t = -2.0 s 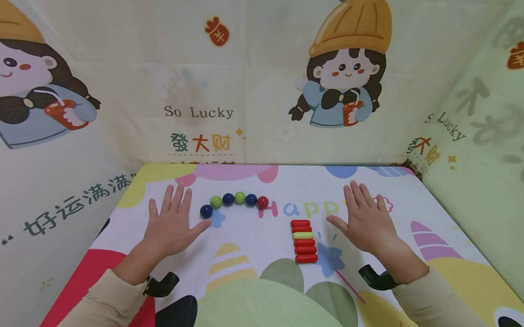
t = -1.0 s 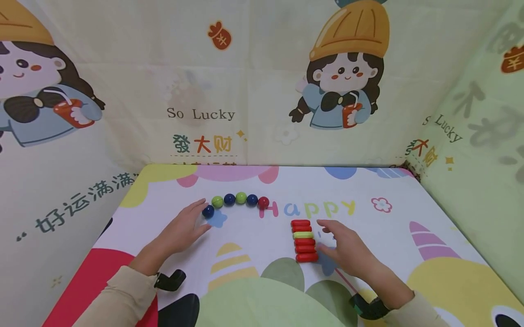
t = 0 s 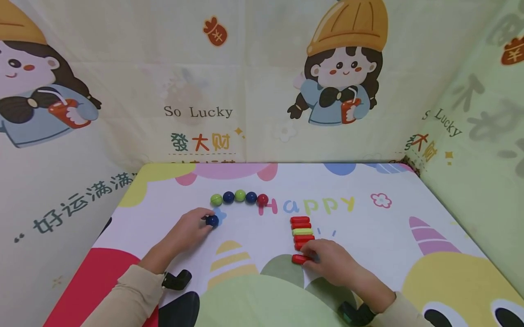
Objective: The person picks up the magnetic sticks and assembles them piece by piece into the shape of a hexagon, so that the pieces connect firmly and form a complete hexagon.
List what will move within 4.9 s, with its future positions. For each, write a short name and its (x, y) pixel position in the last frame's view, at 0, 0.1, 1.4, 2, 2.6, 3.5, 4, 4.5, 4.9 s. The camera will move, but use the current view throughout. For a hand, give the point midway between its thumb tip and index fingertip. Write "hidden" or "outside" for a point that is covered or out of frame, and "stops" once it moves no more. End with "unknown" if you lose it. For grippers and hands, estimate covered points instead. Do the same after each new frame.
dark blue magnetic ball: (212, 221) (213, 222) (226, 233) (232, 237) (233, 238) (229, 238) (224, 237) stops
red magnetic stick: (302, 260) (301, 260) (265, 241) (256, 237) (249, 237) (243, 237) (236, 235) stops
left hand: (210, 223) (210, 224) (228, 236) (235, 241) (238, 242) (240, 244) (236, 241) stops
right hand: (304, 265) (301, 265) (262, 245) (252, 240) (247, 241) (246, 237) (254, 225) (261, 207) (264, 205)

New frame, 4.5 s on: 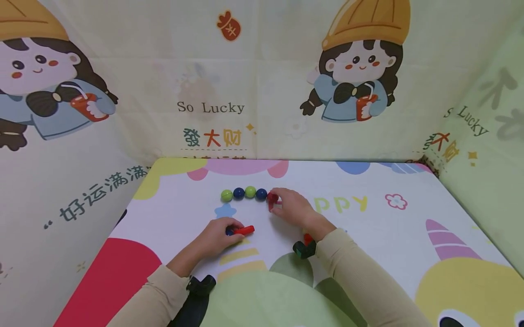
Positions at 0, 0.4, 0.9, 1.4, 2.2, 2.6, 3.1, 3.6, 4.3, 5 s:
red magnetic ball: (273, 197) (274, 204) (275, 211) (271, 218) (262, 223) (261, 225) stops
left hand: (243, 236) (243, 236) (243, 235) (241, 234) (241, 234) (241, 234) (241, 234) (241, 235) (242, 236) (256, 224)
right hand: (270, 204) (274, 203) (272, 214) (268, 221) (260, 227) (259, 227) (258, 227) (258, 228) (257, 228) (301, 213)

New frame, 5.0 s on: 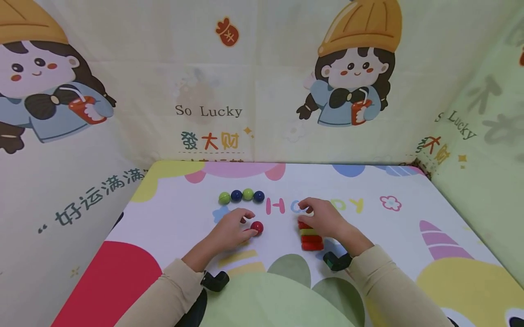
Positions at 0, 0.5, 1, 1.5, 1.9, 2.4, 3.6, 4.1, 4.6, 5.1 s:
red magnetic ball: (257, 228) (257, 228) (256, 227) (253, 227) (248, 228) stops
red magnetic stick: (307, 219) (307, 218) (305, 216) (300, 212) (283, 217) (268, 224) (260, 226) stops
right hand: (299, 215) (309, 215) (306, 216) (299, 215) (282, 219) (267, 226) (260, 228) stops

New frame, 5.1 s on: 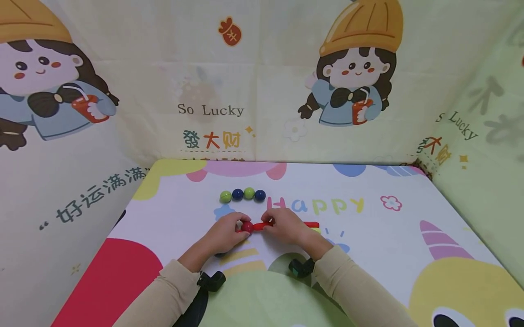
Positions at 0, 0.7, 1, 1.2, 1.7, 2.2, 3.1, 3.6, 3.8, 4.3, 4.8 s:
red magnetic ball: (247, 228) (232, 224) (229, 224) (228, 225) (228, 225) (227, 226) (228, 225) hidden hidden hidden hidden
red magnetic stick: (261, 226) (248, 218) (242, 216) (240, 217) (242, 221) stops
dark blue magnetic ball: (260, 195) (260, 195) (260, 195) (260, 195) (260, 195) (260, 195) (256, 208) (263, 212) (263, 213) (262, 216) (258, 217)
left hand: (249, 230) (239, 229) (235, 226) (236, 226) (236, 229) (236, 229) (236, 230) (242, 227) stops
right hand: (262, 228) (268, 218) (268, 212) (266, 209) (266, 203) (262, 196) (256, 210) (263, 214) (263, 215) (261, 218) (254, 220)

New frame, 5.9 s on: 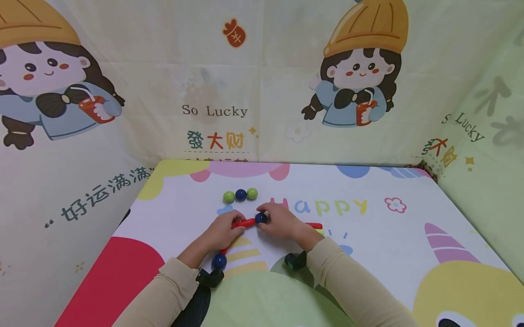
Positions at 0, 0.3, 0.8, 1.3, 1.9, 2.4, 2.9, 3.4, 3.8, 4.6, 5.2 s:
dark blue magnetic ball: (219, 262) (219, 260) (217, 261) (217, 262) (218, 262) (218, 261) (230, 270) stops
red magnetic stick: (314, 225) (314, 225) (314, 225) (314, 225) (314, 225) (314, 225) (310, 225) (308, 222) (305, 221) (276, 215) (265, 215)
left hand: (244, 228) (244, 227) (242, 228) (241, 224) (239, 227) (243, 227) (241, 230) (246, 223) (255, 221) stops
right hand: (257, 220) (256, 220) (253, 222) (254, 221) (275, 214) (302, 218) (307, 223) (309, 223) (304, 223) (273, 219) (264, 218)

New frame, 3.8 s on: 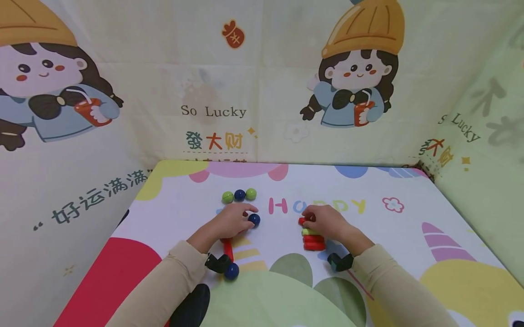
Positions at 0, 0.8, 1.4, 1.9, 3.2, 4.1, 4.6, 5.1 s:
dark blue magnetic ball: (232, 271) (232, 271) (231, 271) (231, 272) (231, 283) stops
red magnetic stick: (228, 250) (228, 251) (227, 250) (227, 251) (223, 265) stops
dark blue magnetic ball: (254, 220) (253, 219) (252, 219) (252, 219) (240, 224) (234, 223) stops
red magnetic stick: (305, 221) (276, 215) (265, 216) (263, 217) (255, 218) (249, 218) stops
left hand: (254, 221) (253, 222) (252, 221) (251, 221) (241, 227) stops
right hand: (304, 223) (273, 220) (264, 219) (262, 220) (280, 215) (271, 212) (258, 201) (253, 197)

